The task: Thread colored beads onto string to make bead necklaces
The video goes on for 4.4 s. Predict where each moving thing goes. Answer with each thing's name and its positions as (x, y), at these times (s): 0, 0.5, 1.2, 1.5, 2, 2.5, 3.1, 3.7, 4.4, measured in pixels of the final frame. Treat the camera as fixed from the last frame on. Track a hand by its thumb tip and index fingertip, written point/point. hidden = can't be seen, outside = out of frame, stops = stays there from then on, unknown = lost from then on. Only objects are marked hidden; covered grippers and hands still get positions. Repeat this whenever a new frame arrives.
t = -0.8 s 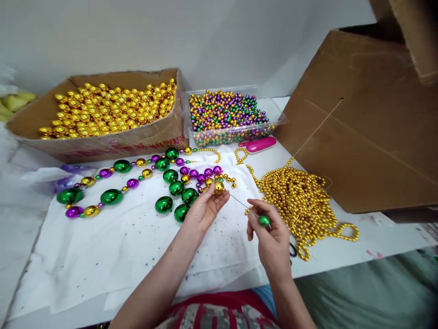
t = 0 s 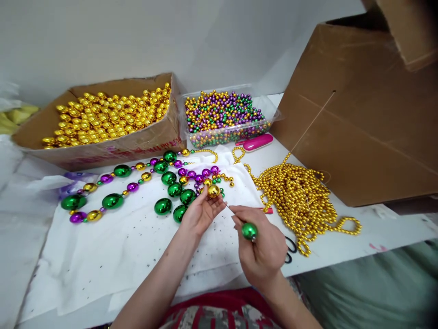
long beading needle: (229, 207) (226, 205) (223, 209) (222, 211) (195, 202) (229, 202) (223, 209) (227, 210) hidden
medium gold bead: (213, 191) (213, 193) (212, 194) (210, 203) (226, 226) (243, 220) (235, 218) (234, 219) hidden
small green bead: (249, 231) (241, 215) (228, 209) (236, 218) (240, 217) (244, 215) hidden hidden hidden
small purple bead: hidden hidden hidden hidden hidden hidden (202, 202) (203, 204) (215, 216)
left hand: (209, 188)/(217, 190) (210, 189)/(216, 192) (206, 190)/(214, 192) (202, 190)/(212, 194) (190, 193)/(202, 191) (203, 207)/(210, 207) (200, 204)/(205, 198) (201, 205)/(207, 199) (210, 210)/(218, 207)
right hand: (243, 225)/(233, 219) (236, 213)/(226, 206) (225, 209)/(216, 203) (222, 214)/(220, 208) (222, 214)/(218, 217) (245, 212)/(242, 208) (260, 216)/(257, 214) (259, 214)/(257, 215) (218, 220)/(216, 206)

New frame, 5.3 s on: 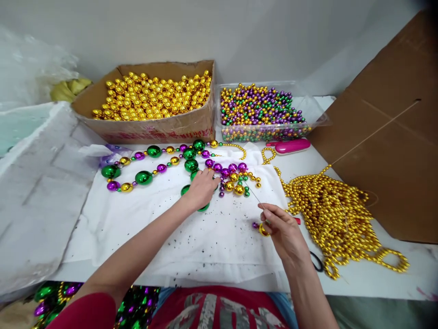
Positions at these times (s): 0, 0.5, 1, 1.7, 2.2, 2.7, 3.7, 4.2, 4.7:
long beading needle: (253, 194) (247, 222) (246, 220) (243, 215) (226, 193) (222, 193) (259, 197) (248, 206) (247, 205)
medium gold bead: (265, 229) hidden hidden hidden hidden hidden (267, 221) (258, 222) (258, 222)
small purple bead: (255, 225) (253, 234) (251, 234) (246, 235) (250, 231) (255, 226) (260, 227) (251, 228) (251, 228)
large green bead: (211, 182) (210, 180) (215, 182) (227, 194) (234, 210) (239, 217) (272, 238) (258, 242) (258, 242)
small gold bead: hidden hidden hidden hidden hidden hidden (244, 177) (230, 181) (229, 182)
left hand: (220, 190)/(224, 185) (204, 178)/(214, 175) (209, 180)/(220, 180) (220, 192)/(227, 187) (227, 199)/(231, 194) (233, 203)/(231, 205) (244, 178)/(245, 174) (228, 184)/(229, 178) (228, 185)/(227, 178)
right hand: (265, 211)/(260, 206) (257, 235)/(253, 231) (256, 232)/(251, 228) (251, 233)/(251, 228) (245, 231)/(245, 231) (252, 226)/(247, 212) (276, 221)/(268, 214) (266, 232)/(261, 222) (265, 232)/(259, 224)

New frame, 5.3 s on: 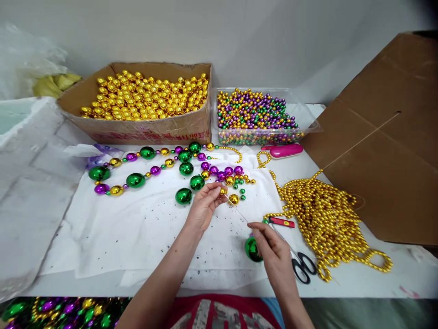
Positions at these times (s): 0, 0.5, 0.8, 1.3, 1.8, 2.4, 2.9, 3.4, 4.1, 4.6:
long beading needle: (236, 208) (218, 189) (219, 197) (263, 174) (238, 216) (252, 200) (262, 200) (280, 197) (272, 180) (279, 190)
large green bead: (254, 248) (246, 227) (241, 237) (246, 218) (248, 244) (248, 244) (248, 244) (248, 244) (253, 238) (248, 239)
small gold bead: (223, 191) (230, 212) (234, 227) (252, 220) (257, 254) (252, 241) (263, 244) (271, 238) (245, 228) (238, 233)
large green bead: (197, 208) (197, 208) (197, 208) (197, 208) (201, 205) (212, 202) (205, 205) (206, 210) (188, 218) (188, 218)
left hand: (221, 189)/(221, 185) (228, 190)/(241, 191) (213, 182)/(230, 183) (199, 199)/(200, 193) (207, 207)/(201, 197) (204, 195)/(217, 199) (209, 211)/(209, 196) (219, 208)/(219, 194) (250, 229)/(252, 218) (215, 195)/(217, 193)
right hand: (254, 230)/(249, 228) (246, 211)/(243, 196) (237, 215)/(235, 205) (267, 203)/(266, 204) (248, 231)/(243, 227) (258, 219)/(254, 215) (268, 220)/(264, 216) (288, 219)/(283, 214) (280, 223)/(274, 217) (283, 221)/(279, 216)

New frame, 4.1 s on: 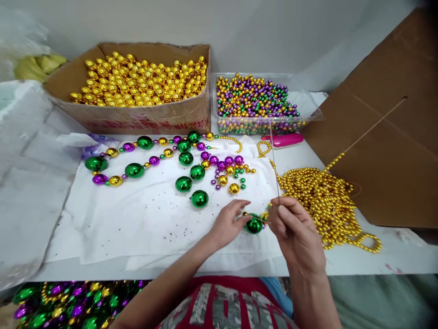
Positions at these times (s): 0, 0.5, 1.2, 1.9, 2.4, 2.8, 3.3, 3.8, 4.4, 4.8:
long beading needle: (274, 166) (280, 177) (275, 181) (243, 202) (242, 203) (249, 203) (248, 203) (247, 199) stops
small gold bead: (245, 215) (238, 220) (238, 220) (238, 220) (238, 220) (238, 220) (238, 220) (238, 220) (255, 213) (252, 213)
medium purple bead: (214, 160) (214, 160) (218, 161) (217, 169) (219, 171) (229, 175) (226, 181) (219, 178) (230, 189) (230, 189)
left hand: (250, 215)/(253, 205) (216, 184)/(217, 181) (220, 166)/(223, 163) (215, 166)/(216, 163) (217, 168)/(218, 166) (228, 174)/(225, 157) (229, 185)/(227, 160) (220, 177)/(222, 173) (224, 184)/(230, 185) (224, 185)/(229, 185)
right hand: (282, 208)/(276, 202) (283, 207)/(280, 202) (277, 205)/(274, 201) (257, 222)/(252, 217) (255, 222)/(250, 217) (259, 223)/(255, 217) (257, 222)/(255, 216) (261, 217)/(261, 214) (267, 214)/(258, 205) (265, 210)/(252, 201)

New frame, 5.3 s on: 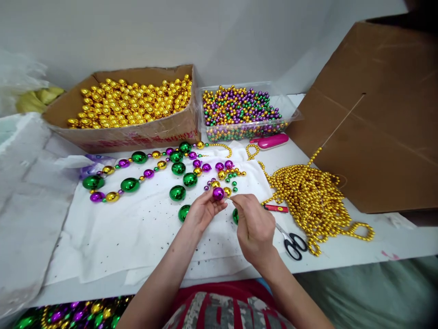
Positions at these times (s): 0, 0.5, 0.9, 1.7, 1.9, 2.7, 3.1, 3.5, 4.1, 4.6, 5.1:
long beading needle: (228, 197) (227, 198) (207, 186) (259, 188) (245, 193) (233, 210) (236, 204) (240, 193) (240, 193) (229, 207) (229, 206)
small gold bead: (233, 224) (228, 232) stops
medium purple bead: (218, 194) (217, 191) (223, 205) (259, 230) (258, 231) (252, 242) (249, 242) (245, 241) (253, 236) (250, 241) (250, 242)
small green bead: hidden (235, 190) (235, 190) (235, 184) (222, 178) (213, 182) (228, 193) (251, 212) (250, 210) (243, 224) (244, 224)
medium gold bead: (227, 192) (227, 192) (227, 192) (227, 192) (227, 192) (227, 192) (227, 192) (227, 192) (228, 192) (210, 182) (214, 185)
left hand: (214, 190)/(217, 190) (211, 187)/(216, 185) (217, 191)/(222, 195) (240, 187)/(240, 183) (222, 177)/(224, 175) (212, 182)/(211, 183) (226, 190)/(228, 189) (207, 178)/(208, 178) (230, 198)/(232, 188) (205, 181)/(209, 180) (211, 187)/(213, 181)
right hand: (241, 207)/(228, 201) (237, 207)/(227, 202) (233, 216)/(230, 208) (263, 207)/(257, 204) (257, 218)/(252, 209) (248, 230)/(242, 223) (245, 218)/(243, 221) (254, 218)/(253, 219) (254, 219)/(252, 216) (248, 230)/(245, 229) (246, 228)/(243, 227)

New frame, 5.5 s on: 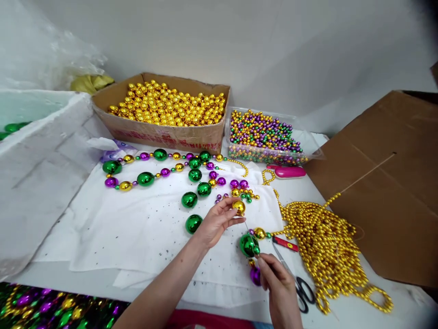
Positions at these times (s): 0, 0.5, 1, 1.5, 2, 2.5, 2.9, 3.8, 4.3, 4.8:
long beading needle: (250, 234) (251, 236) (245, 233) (233, 229) (234, 223) (290, 210) (276, 215) (244, 226) (240, 237) (240, 239)
medium purple bead: (256, 275) (252, 273) (250, 272) (246, 266) (236, 261) (242, 262) stops
small green bead: (256, 250) (256, 253) (253, 249) (241, 243) (238, 269) (251, 269) stops
medium gold bead: (238, 208) (237, 212) (231, 212) (231, 228) (247, 266) (265, 259) (260, 262) (256, 276) (258, 285) (256, 285)
left hand: (237, 210)/(239, 200) (238, 220)/(241, 203) (233, 220)/(235, 205) (226, 208)/(237, 213) (219, 197)/(233, 200) (235, 193)/(239, 190) (221, 196)/(227, 196) (226, 204)/(229, 201) (219, 201)/(221, 202) (221, 203)/(224, 200)
right hand: (259, 261)/(257, 258) (258, 261)/(256, 263) (254, 259)/(251, 260) (254, 251)/(251, 246) (244, 242)/(240, 243) (282, 242)/(277, 240) (275, 243)/(267, 240) (257, 256)/(250, 244) (257, 263)/(249, 254) (255, 263)/(246, 253)

